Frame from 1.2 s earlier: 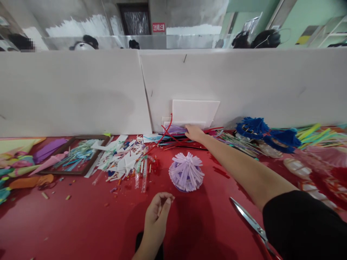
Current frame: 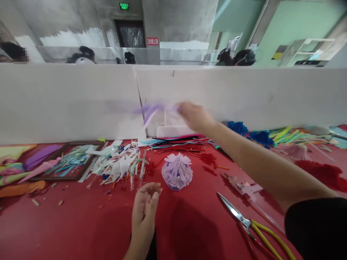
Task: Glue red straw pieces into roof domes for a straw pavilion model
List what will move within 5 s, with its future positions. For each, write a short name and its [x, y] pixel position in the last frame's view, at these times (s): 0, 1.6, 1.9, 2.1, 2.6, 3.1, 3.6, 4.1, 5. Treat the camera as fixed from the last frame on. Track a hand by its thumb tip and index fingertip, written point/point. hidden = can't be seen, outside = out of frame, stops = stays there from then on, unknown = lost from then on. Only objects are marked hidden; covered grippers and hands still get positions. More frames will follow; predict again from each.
bunch of purple straws: [160, 109] [158, 206] [163, 205] [166, 195] [155, 220] [153, 217] [155, 212] [155, 211] [157, 213]
single purple straw: hidden [259, 124] [226, 105] hidden hidden hidden hidden hidden hidden
left hand: [157, 193]/[155, 185] [146, 189]/[146, 192] [150, 185]/[151, 187] [158, 181]/[163, 180] [140, 193]/[145, 200] [138, 193]/[142, 199] [147, 189]/[149, 196] [149, 188]/[149, 196] [150, 190]/[150, 197]
right hand: [182, 112]/[175, 110] [232, 106]/[233, 102] [222, 104]/[221, 107] [175, 192]/[176, 197] [194, 144]/[194, 140] [193, 147]/[192, 143] [182, 145]/[181, 139] [199, 150]/[199, 145] [203, 168]/[206, 156]

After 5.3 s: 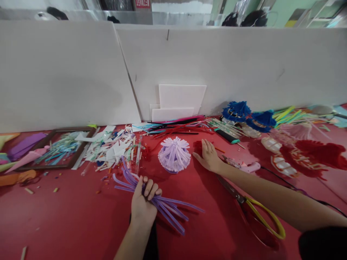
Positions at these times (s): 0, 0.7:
right hand: [193, 153]/[199, 140] [190, 150]/[191, 145]

